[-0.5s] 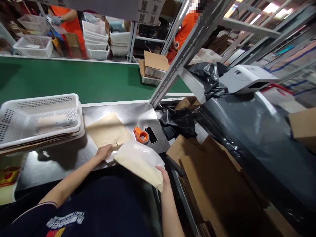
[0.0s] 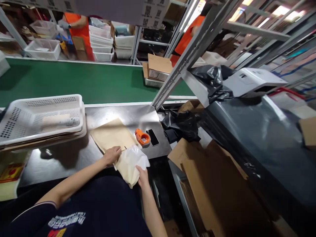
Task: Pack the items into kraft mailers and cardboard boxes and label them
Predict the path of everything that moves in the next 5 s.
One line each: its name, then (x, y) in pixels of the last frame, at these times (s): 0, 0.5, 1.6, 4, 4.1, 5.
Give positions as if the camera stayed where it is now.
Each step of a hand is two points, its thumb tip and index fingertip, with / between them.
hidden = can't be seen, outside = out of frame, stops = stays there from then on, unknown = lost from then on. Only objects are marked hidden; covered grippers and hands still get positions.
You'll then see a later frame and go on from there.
white adhesive backing strip: (118, 153) (118, 153) (118, 153) (11, 232) hidden hidden
right hand: (136, 165)/(137, 164) (117, 158)/(118, 160) (124, 148)/(123, 148) (132, 151)/(127, 142) (132, 150)/(127, 142) (126, 150)/(123, 149)

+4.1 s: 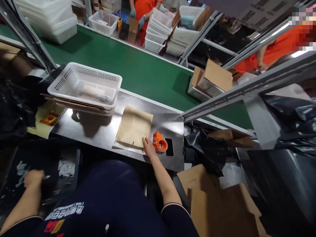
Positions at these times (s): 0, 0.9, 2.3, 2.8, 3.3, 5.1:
kraft padded mailer: (134, 128) (135, 128) (135, 126) (135, 125) (136, 127) (146, 130)
white shipping label: (101, 95) (101, 95) (101, 95) (101, 95) (101, 95) (133, 123)
right hand: (145, 149)/(143, 139) (139, 145)/(136, 143) (138, 149)/(137, 148) (141, 144)/(143, 145) (128, 142)/(135, 136) (147, 111)/(143, 112)

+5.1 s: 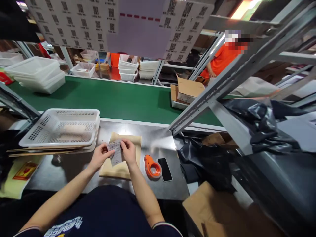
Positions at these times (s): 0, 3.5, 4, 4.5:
kraft padded mailer: (121, 162) (135, 190) hidden hidden
white shipping label: (115, 153) (130, 199) hidden hidden
left hand: (116, 151)/(109, 151) (96, 182)/(99, 181) (113, 203)/(117, 204) unknown
right hand: (120, 141)/(118, 142) (139, 190)/(142, 188) unknown

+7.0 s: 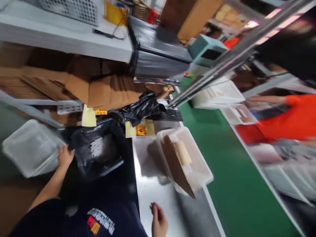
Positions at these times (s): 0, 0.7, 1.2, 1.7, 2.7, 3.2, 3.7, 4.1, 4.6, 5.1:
brown cardboard shipping box: (177, 166) (173, 155) (233, 198) outside outside outside outside outside outside outside
left hand: (72, 150)/(67, 146) (124, 167)/(126, 165) (152, 172)/(151, 155) outside (182, 236)/(175, 209) (177, 235)/(183, 218) outside/(181, 219) (167, 218)/(170, 225) outside/(169, 220) outside/(170, 207)
right hand: (154, 205)/(153, 205) (180, 173)/(182, 174) outside outside outside outside outside outside outside outside

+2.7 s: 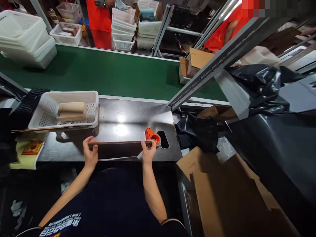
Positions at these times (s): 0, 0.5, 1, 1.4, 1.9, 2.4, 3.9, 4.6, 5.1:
brown cardboard shipping box: (120, 148) (119, 148) (118, 149) (118, 150) (119, 150) (119, 150) (106, 149) (106, 149) (116, 149)
orange tape dispenser: (153, 138) (153, 138) (153, 138) (153, 138) (153, 138) (150, 137) (119, 150) (117, 150) (116, 149)
left hand: (97, 144)/(94, 139) (97, 148)/(101, 134) (111, 146)/(107, 133) (99, 147)/(105, 145) (104, 146)/(105, 143) (105, 146)/(101, 138) (89, 146)/(90, 151) (98, 149)/(101, 148) (104, 156)/(103, 142)
right hand: (141, 141)/(146, 141) (139, 149)/(138, 135) (127, 147)/(132, 136) (137, 149)/(133, 146) (132, 147)/(133, 144) (145, 141)/(148, 143) (116, 157)/(126, 153) (112, 154)/(123, 152) (114, 154)/(124, 152)

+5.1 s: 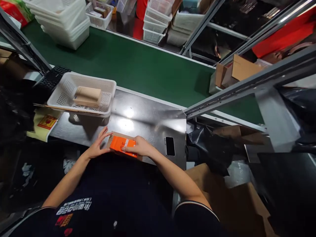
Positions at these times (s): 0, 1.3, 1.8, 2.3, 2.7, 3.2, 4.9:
brown cardboard shipping box: (123, 145) (114, 143) (113, 138) (148, 142) (132, 129) (129, 130) (125, 136)
orange tape dispenser: (124, 145) (143, 156) (148, 156) (153, 157) (153, 148) stops
small tan product box: (87, 96) (87, 96) (87, 96) (87, 96) (87, 96) (93, 97) (124, 135)
left hand: (110, 148)/(112, 135) (119, 156)/(127, 147) (120, 158)/(124, 156) (136, 141)/(151, 141) (101, 89)/(105, 77) (99, 99)/(101, 90) (119, 135)/(112, 120)
right hand: (122, 151)/(132, 151) (145, 159)/(150, 160) unknown

